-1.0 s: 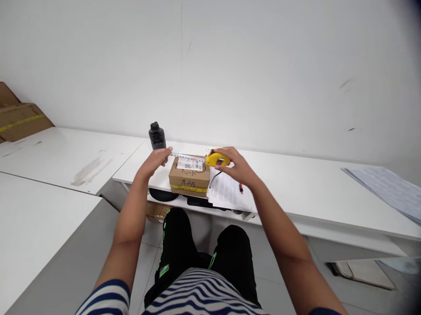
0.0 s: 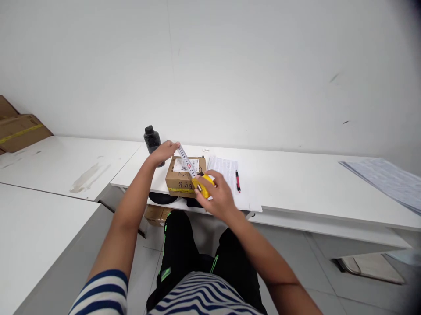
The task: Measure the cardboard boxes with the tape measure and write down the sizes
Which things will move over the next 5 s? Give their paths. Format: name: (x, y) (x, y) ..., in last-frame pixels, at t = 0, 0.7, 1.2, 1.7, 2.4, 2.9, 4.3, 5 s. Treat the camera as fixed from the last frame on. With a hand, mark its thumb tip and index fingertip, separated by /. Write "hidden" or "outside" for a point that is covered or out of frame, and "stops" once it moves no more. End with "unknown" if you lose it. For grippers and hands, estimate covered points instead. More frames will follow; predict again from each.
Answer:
small cardboard box with yellow tape: (184, 177) (190, 173) (185, 178) (176, 178) (176, 185) (180, 185) (188, 179) (189, 177)
yellow tape measure: (204, 185) (183, 183) (205, 179) (204, 167) (161, 167) (169, 165) (190, 163) (205, 158)
left hand: (181, 143)/(175, 150) (196, 155)/(187, 160) (192, 153)/(191, 151) (161, 175)/(157, 171) (162, 172)/(157, 163) (166, 173)/(164, 174) (181, 176)/(170, 166) (181, 174)/(171, 164)
right hand: (198, 189)/(193, 176) (177, 186)/(173, 178) (206, 180)/(206, 169) (205, 168)/(207, 160) (163, 170)/(152, 159) (170, 168)/(161, 156) (192, 165)/(180, 159) (206, 162)/(195, 152)

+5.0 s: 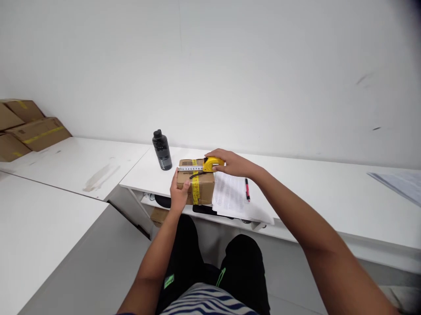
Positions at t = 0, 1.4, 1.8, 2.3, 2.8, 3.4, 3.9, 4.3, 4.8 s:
small cardboard box with yellow tape: (196, 182) (194, 166) stops
yellow tape measure: (213, 164) (215, 209) (225, 190) stops
red and black pen: (247, 189) (247, 189) (247, 187) (264, 199) (266, 197) (267, 198) stops
left hand: (188, 179)/(178, 168) (217, 205)/(213, 203) (229, 194)/(226, 182) (225, 192)/(216, 185) (226, 192)/(217, 183) (226, 191)/(221, 181) (225, 191)/(222, 181) (225, 190)/(222, 181) (225, 192)/(219, 183)
right hand: (213, 168)/(203, 157) (233, 211)/(228, 196) (247, 178)/(246, 174) (256, 188)/(246, 193) (253, 189)/(263, 201) (253, 191)/(262, 202) (255, 191)/(261, 202) (256, 191)/(264, 202) (257, 190)/(264, 203)

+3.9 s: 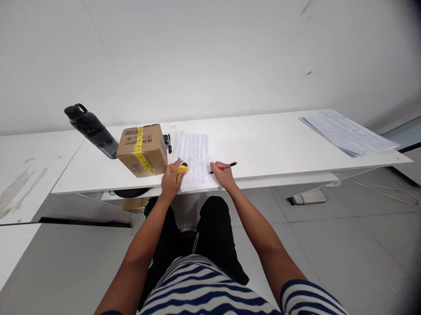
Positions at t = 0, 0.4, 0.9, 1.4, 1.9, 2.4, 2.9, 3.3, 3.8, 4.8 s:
small cardboard box with yellow tape: (142, 150) (142, 150) (142, 150) (142, 150) (142, 150) (142, 150) (142, 150) (142, 150) (142, 150) (138, 158)
yellow tape measure: (182, 168) (183, 168) (180, 169) (179, 169) (181, 170) (171, 177) (158, 184) (206, 131) (169, 141) (137, 160)
red and black pen: (224, 167) (224, 168) (224, 169) (225, 167) (224, 168) (194, 168) stops
left hand: (183, 171)/(179, 161) (183, 171)/(179, 162) (183, 172)/(176, 164) (184, 172)/(172, 164) (183, 174)/(177, 164) (163, 181)/(155, 163) (135, 187)/(136, 183) (97, 149)/(103, 156) (126, 148)/(121, 149) (133, 133)/(129, 139)
right hand: (211, 163)/(217, 173) (212, 163)/(220, 173) (213, 162)/(220, 173) (215, 160)/(222, 171) (213, 161)/(212, 167) (171, 190)/(173, 168) (168, 189)/(161, 177) (210, 138)/(215, 121) (169, 147)/(169, 129) (126, 170)/(131, 150)

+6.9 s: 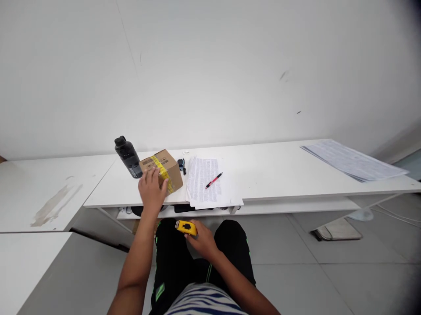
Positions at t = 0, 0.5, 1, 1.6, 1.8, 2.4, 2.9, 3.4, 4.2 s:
small cardboard box with yellow tape: (162, 172) (133, 187) (159, 193) (161, 190) (162, 185) (162, 188) (159, 185) (158, 179) (158, 179)
yellow tape measure: (186, 227) (180, 195) (148, 172) (157, 173) (184, 172) (163, 173) (156, 173) (197, 198) (200, 185)
red and black pen: (214, 180) (214, 180) (214, 180) (214, 180) (214, 180) (214, 180) (214, 180) (218, 180) (233, 190)
left hand: (166, 180)/(158, 169) (99, 204)/(115, 197) (143, 184)/(140, 179) (145, 180)/(141, 175) (145, 180)/(141, 174) (145, 180)/(141, 175) (147, 184)/(133, 178) (199, 195)/(185, 185) (202, 183)/(191, 181)
right hand: (188, 235)/(187, 223) (178, 205)/(182, 189) (149, 178)/(147, 162) (161, 177)/(154, 163) (186, 177)/(179, 163) (164, 178)/(160, 162) (159, 181)/(155, 165) (214, 189)/(210, 186) (222, 181)/(221, 183)

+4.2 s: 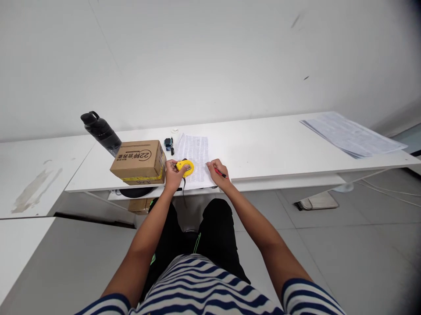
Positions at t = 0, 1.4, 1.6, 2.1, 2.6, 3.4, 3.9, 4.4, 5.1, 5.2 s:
yellow tape measure: (185, 167) (185, 168) (186, 167) (185, 167) (185, 168) (187, 168) (173, 172) (167, 156) (165, 156) (164, 165)
red and black pen: (219, 171) (219, 167) (219, 167) (220, 168) (221, 168) (208, 163) (179, 157) stops
left hand: (187, 165)/(176, 163) (187, 166)/(177, 164) (187, 166)/(177, 164) (188, 166)/(177, 164) (188, 167)/(177, 164) (181, 164)/(180, 163) (167, 181)/(161, 170) (97, 159)/(98, 171) (113, 156)/(111, 167) (110, 149)/(108, 160)
right hand: (208, 162)/(208, 164) (207, 168)/(216, 175) (208, 167)/(216, 174) (209, 168)/(218, 175) (210, 168)/(218, 175) (210, 161)/(212, 154) (172, 180)/(176, 167) (166, 164)/(169, 144) (161, 167)/(167, 155) (156, 174)/(164, 163)

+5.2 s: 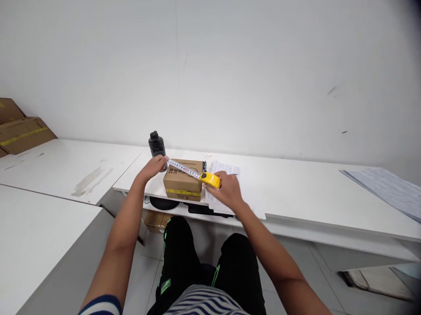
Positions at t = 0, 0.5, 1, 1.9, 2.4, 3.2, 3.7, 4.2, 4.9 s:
yellow tape measure: (210, 179) (177, 185) (197, 190) (206, 164) (165, 164) (205, 166) (164, 164) (225, 183) (229, 211)
left hand: (171, 157)/(166, 165) (192, 159)/(185, 164) (193, 159)/(191, 161) (151, 174)/(154, 166) (170, 173)/(164, 163) (168, 172)/(162, 165) (171, 173)/(163, 166) (207, 201)/(194, 186) (235, 217)/(230, 206)
right hand: (203, 186)/(210, 178) (171, 186)/(174, 173) (193, 195)/(192, 183) (200, 169)/(210, 152) (167, 168)/(160, 156) (205, 171)/(199, 157) (166, 169)/(160, 154) (224, 186)/(229, 174) (232, 172)/(230, 172)

